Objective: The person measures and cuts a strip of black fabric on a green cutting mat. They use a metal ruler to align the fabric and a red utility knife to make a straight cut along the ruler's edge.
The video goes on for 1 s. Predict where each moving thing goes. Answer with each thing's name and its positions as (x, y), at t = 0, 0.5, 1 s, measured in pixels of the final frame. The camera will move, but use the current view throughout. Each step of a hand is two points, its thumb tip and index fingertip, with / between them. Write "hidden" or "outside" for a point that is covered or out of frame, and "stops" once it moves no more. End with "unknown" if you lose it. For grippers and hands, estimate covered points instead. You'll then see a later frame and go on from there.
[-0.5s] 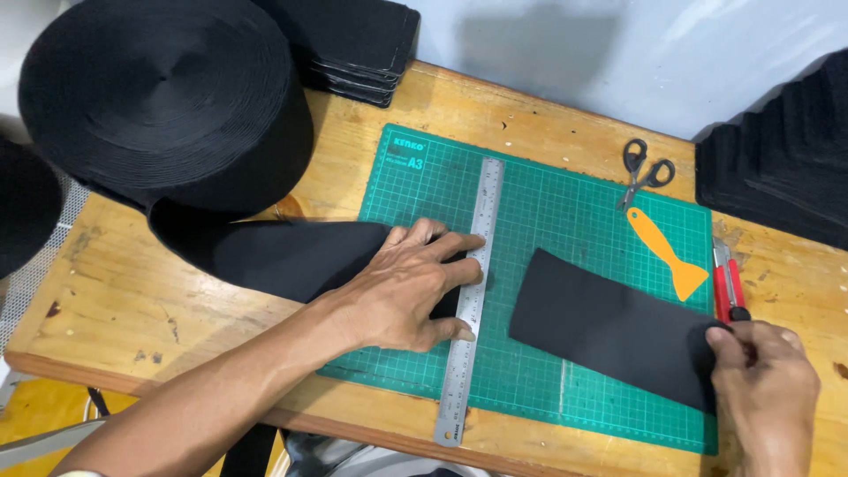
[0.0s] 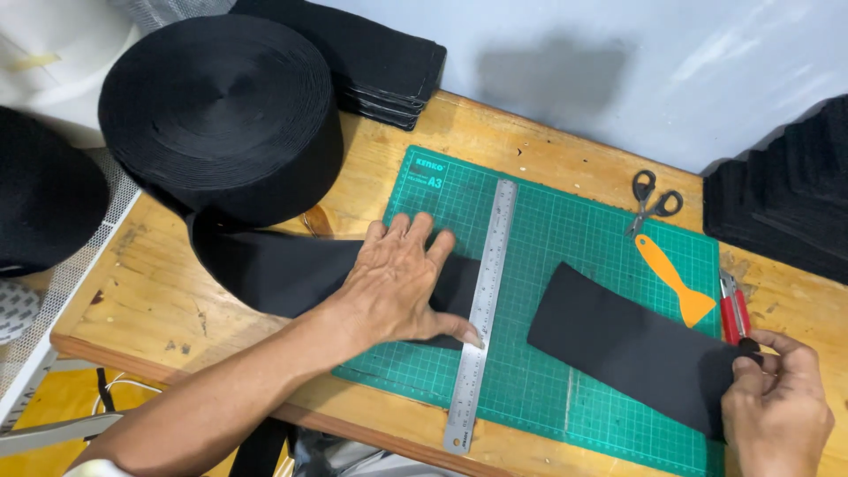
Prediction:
long black fabric strip attached to roll: (331, 276) (317, 271) (314, 256)
left hand: (480, 342)/(437, 251) (428, 275)/(420, 234) (376, 289)/(385, 279)
right hand: (749, 367)/(758, 338) (732, 366)/(720, 347) (714, 365)/(712, 350)

